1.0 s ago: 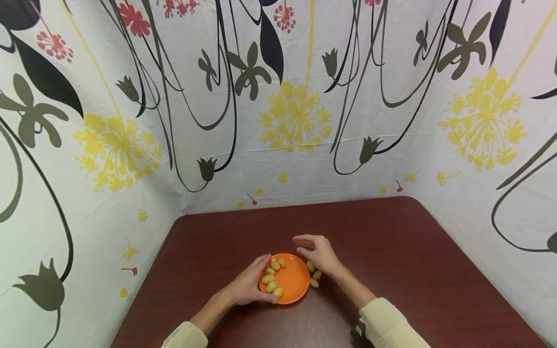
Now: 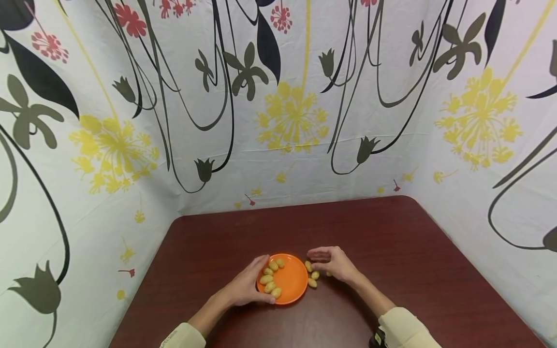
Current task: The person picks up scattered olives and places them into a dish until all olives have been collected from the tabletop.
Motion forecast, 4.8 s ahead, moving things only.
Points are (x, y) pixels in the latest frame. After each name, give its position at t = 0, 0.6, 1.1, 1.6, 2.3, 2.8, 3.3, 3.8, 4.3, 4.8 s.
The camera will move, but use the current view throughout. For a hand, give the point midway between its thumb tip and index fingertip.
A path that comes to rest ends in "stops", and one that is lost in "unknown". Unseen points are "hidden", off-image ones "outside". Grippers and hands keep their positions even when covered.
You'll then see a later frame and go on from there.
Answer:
yellow-green olive: (308, 266) (308, 266) (308, 265) (308, 263) (305, 256) (296, 259) (287, 269) (283, 279) (280, 284) (280, 284)
right hand: (315, 259) (313, 262) (313, 263) (313, 262) (308, 255) (300, 257) (291, 268) (286, 278) (283, 282) (283, 283)

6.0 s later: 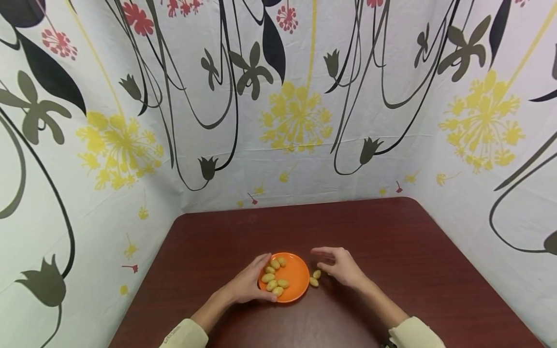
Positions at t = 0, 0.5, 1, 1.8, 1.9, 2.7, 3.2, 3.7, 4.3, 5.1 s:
yellow-green olive: (332, 271) (332, 271) (332, 271) (324, 265) (321, 263) (296, 269) (283, 274) stops
right hand: (320, 258) (333, 264) (334, 268) (326, 262) (323, 261) (297, 266) (285, 271) (283, 273) (287, 267) (319, 269)

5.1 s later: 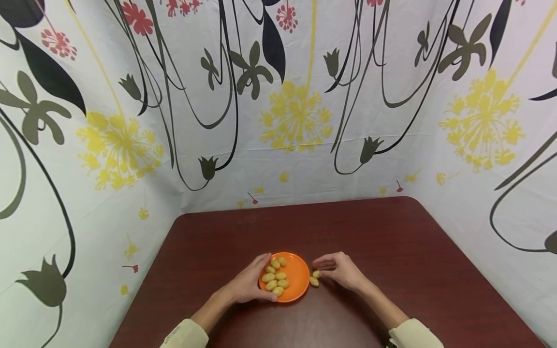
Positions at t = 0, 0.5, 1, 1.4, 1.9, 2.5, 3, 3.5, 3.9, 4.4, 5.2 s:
yellow-green olive: (316, 275) (316, 274) (317, 273) (314, 264) (294, 262) (281, 268) stops
right hand: (320, 269) (321, 272) (321, 271) (318, 263) (298, 261) (286, 266) (286, 266) (287, 265) (290, 264) (298, 257) (316, 277)

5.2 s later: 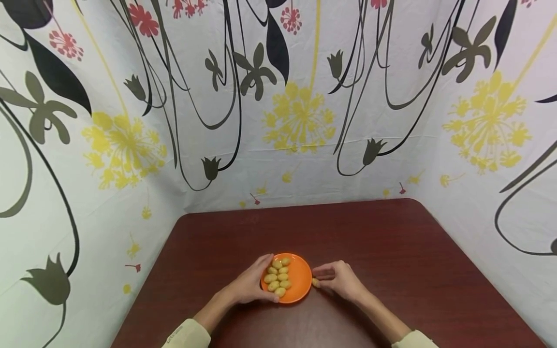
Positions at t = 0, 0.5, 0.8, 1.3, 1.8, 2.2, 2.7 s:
yellow-green olive: (316, 282) (316, 282) (318, 280) (310, 270) (294, 273) stops
right hand: (318, 278) (318, 280) (319, 278) (312, 268) (297, 271) stops

